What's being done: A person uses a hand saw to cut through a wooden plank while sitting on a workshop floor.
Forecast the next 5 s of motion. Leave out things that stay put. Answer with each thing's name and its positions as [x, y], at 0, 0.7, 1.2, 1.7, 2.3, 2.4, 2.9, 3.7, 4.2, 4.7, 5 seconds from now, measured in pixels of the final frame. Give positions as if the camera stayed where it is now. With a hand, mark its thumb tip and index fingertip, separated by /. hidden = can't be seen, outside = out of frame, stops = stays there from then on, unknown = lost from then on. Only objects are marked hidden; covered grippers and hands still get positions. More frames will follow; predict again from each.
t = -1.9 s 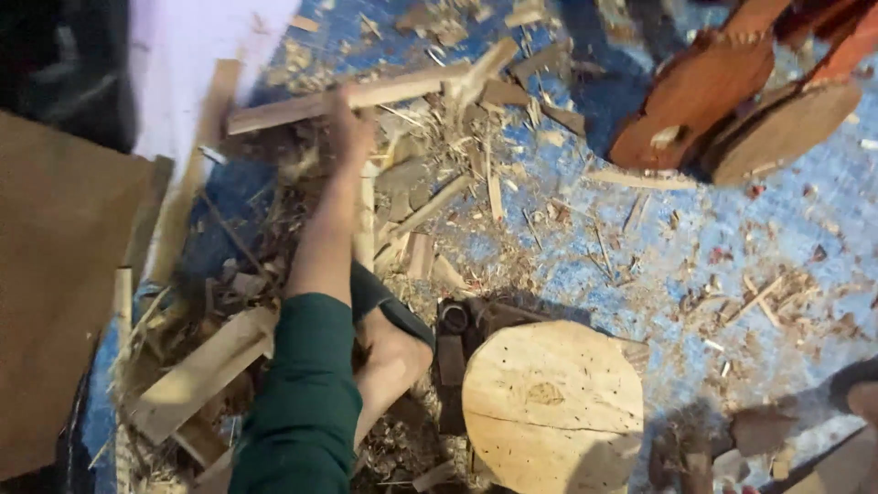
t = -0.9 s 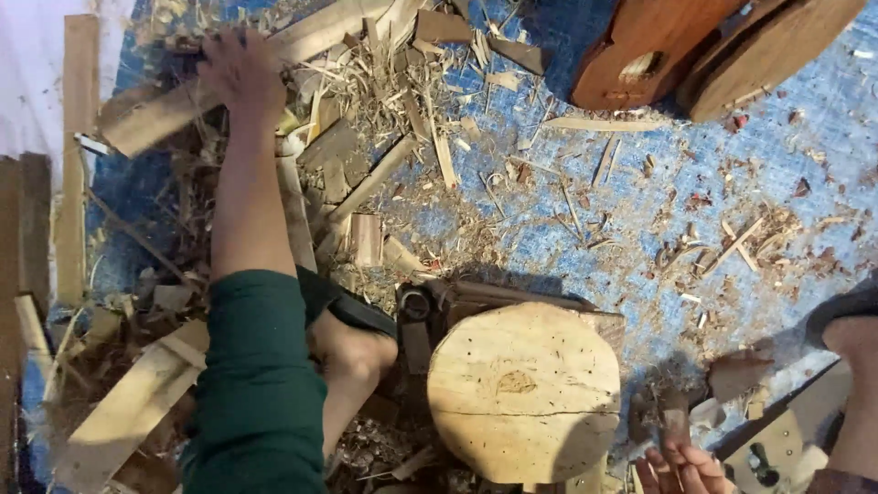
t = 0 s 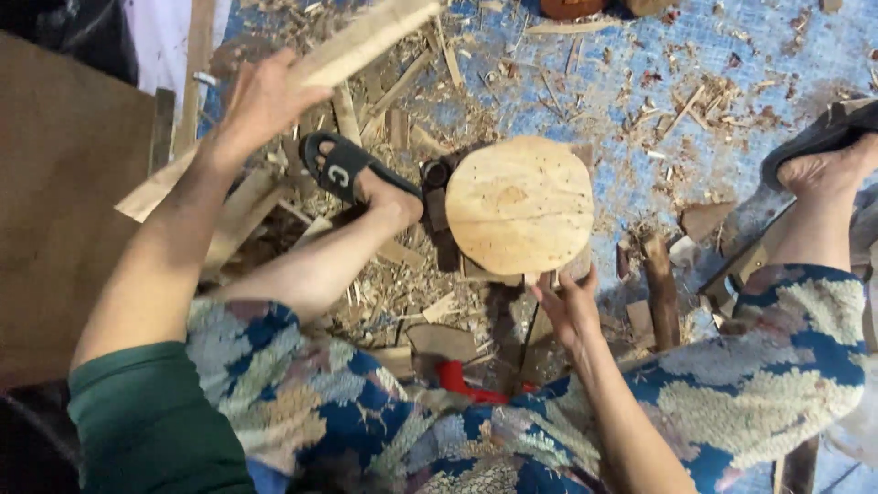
long wooden plank: [281, 103] [398, 194] [473, 196] [476, 194] [466, 186] [467, 187] [471, 190] [471, 206] [463, 198] [429, 161] [405, 152]
hand saw: [761, 247] [761, 247] [761, 247] [728, 221] [761, 258] [774, 262] [810, 280] [665, 209] [623, 196] [635, 204] [640, 200]
left hand: [324, 96]/[314, 61] [427, 206]/[443, 181] [487, 216]/[496, 187] [485, 209]/[496, 182] [484, 179]/[476, 181] [484, 178]/[477, 185] [491, 180]/[487, 181] [484, 218]/[484, 193] [473, 204]/[476, 185] [445, 166]/[435, 147] [424, 144]/[412, 140]
right hand: [563, 274]/[587, 260] [567, 285]/[597, 273] [713, 343]/[729, 339] [672, 290]/[673, 288] [740, 315]/[748, 323] [754, 318]/[761, 323] [831, 327]/[820, 335] [648, 261]/[652, 273] [575, 258]/[589, 263] [576, 267]/[588, 269] [577, 265]/[588, 269]

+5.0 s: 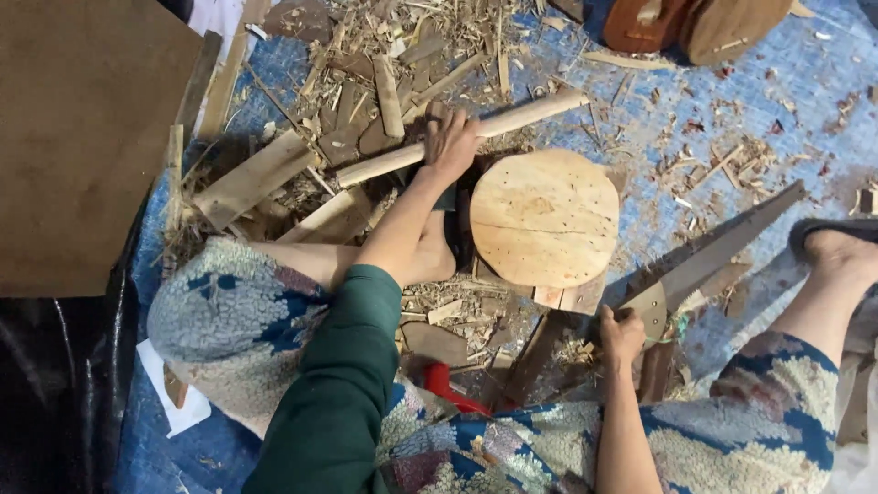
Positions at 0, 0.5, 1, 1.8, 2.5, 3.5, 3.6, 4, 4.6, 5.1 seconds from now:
short pale wood piece: [387, 96] [395, 80] [473, 76] [563, 226] [570, 230] [590, 226] [594, 221] [591, 206] [577, 205] [576, 203]
hand saw: [700, 261] [689, 256] [690, 259] [685, 270] [702, 272] [703, 266] [710, 262] [680, 214] [635, 207] [631, 207]
left hand: [485, 135]/[473, 128] [395, 126]/[389, 111] [444, 115]/[446, 100] [523, 191]/[537, 181] [537, 219]/[537, 194] [614, 212]/[604, 208] [623, 211]/[607, 207] [617, 204]/[601, 203] [610, 210]/[594, 205] [614, 209]/[594, 208]
right hand: [608, 307]/[617, 313] [601, 308]/[611, 319] [602, 307]/[615, 311] [602, 307]/[606, 312] [646, 303]/[632, 312] [657, 315]/[630, 321] [663, 318]/[634, 325] [637, 321]/[604, 337] [597, 334]/[571, 355] [594, 330]/[569, 351]

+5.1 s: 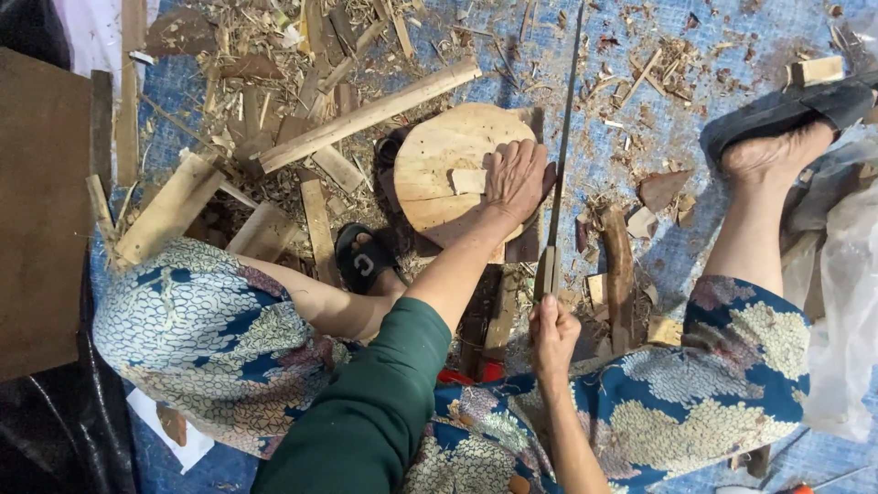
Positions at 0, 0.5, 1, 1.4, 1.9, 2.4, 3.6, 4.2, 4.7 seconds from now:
hand saw: [561, 172] [558, 187] [561, 188] [560, 197] [563, 189] [564, 163] [564, 181] [566, 149] [562, 169]
right hand: [552, 298]/[531, 323] [553, 307]/[532, 332] [557, 309]/[533, 339] [559, 313]/[536, 343] [564, 301]/[542, 332] [561, 282]/[540, 313] [565, 298]/[546, 330] [569, 270]/[550, 303] [567, 286]/[545, 322]

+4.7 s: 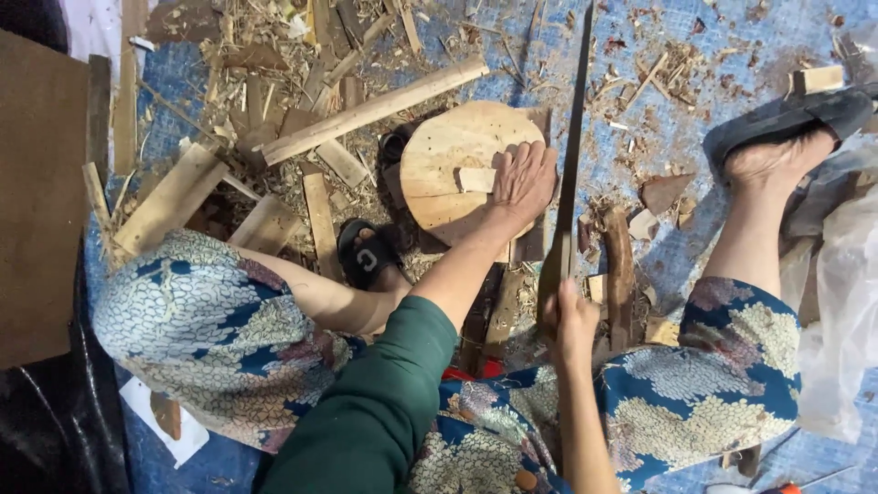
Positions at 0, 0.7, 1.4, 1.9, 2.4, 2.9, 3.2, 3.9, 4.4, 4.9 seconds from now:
short pale wood piece: [508, 181] [508, 180] [521, 173] [518, 169] [516, 173] [528, 178] [574, 190] [574, 190] [574, 190] [537, 173]
hand saw: [571, 165] [570, 181] [580, 201] [578, 201] [573, 218] [575, 215] [566, 232] [569, 226] [566, 233] [595, 218]
round wooden disc: [472, 173] [472, 173] [472, 173] [472, 173] [472, 173] [488, 173] [489, 166] [384, 105] [360, 131] [360, 131]
left hand: [554, 164]/[545, 166] [554, 163]/[548, 163] [544, 170]/[532, 160] [547, 185]/[538, 155] [542, 196]/[542, 155] [462, 133]/[451, 137] [446, 135]/[410, 120] [378, 163]/[378, 167] [583, 173]/[560, 132] [503, 168]/[506, 154]
right hand: [572, 281]/[550, 317] [577, 287]/[555, 320] [583, 320]/[561, 348] [574, 318]/[554, 346] [568, 335]/[546, 363] [565, 332]/[545, 355] [566, 327]/[546, 352] [566, 324]/[547, 349] [562, 326]/[545, 351] [583, 330]/[560, 353]

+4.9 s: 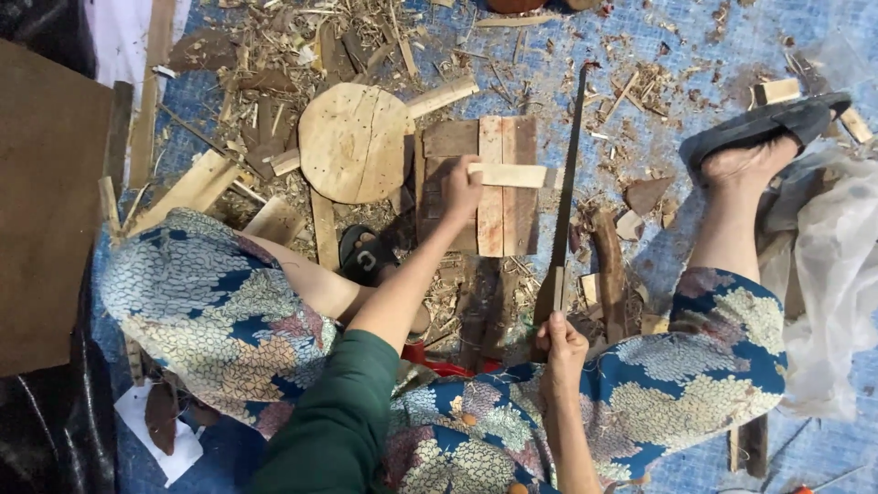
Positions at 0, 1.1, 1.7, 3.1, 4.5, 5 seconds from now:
short pale wood piece: [512, 176] [492, 183] [493, 179] [487, 181] stops
hand saw: [564, 206] [545, 196] [540, 193] [538, 160] [537, 193] [533, 191]
left hand: [481, 171]/[483, 158] [531, 166]/[525, 165] [521, 164]/[526, 159] [514, 169]/[518, 165] [521, 156]/[515, 157] [517, 160]/[515, 160]
right hand: [560, 311]/[541, 336] [543, 302]/[526, 328] [539, 298]/[525, 325] [539, 261]/[530, 289] [545, 305]/[531, 318] [542, 308]/[528, 323]

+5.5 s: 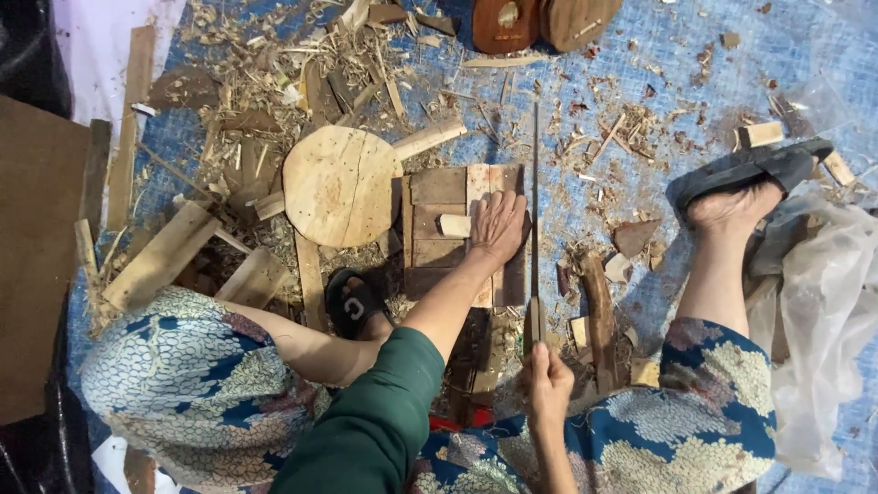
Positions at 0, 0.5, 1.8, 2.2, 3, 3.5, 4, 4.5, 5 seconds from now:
hand saw: [535, 244] [535, 263] [537, 266] [531, 268] [532, 250] [536, 245] [534, 262] [535, 254] [532, 249]
right hand: [541, 348]/[525, 366] [541, 364]/[528, 387] [550, 355]/[532, 387] [542, 363]/[530, 387] [543, 349]/[529, 372] [548, 343]/[533, 370] [549, 364]/[534, 396] [550, 355]/[540, 383] [546, 347]/[539, 379]

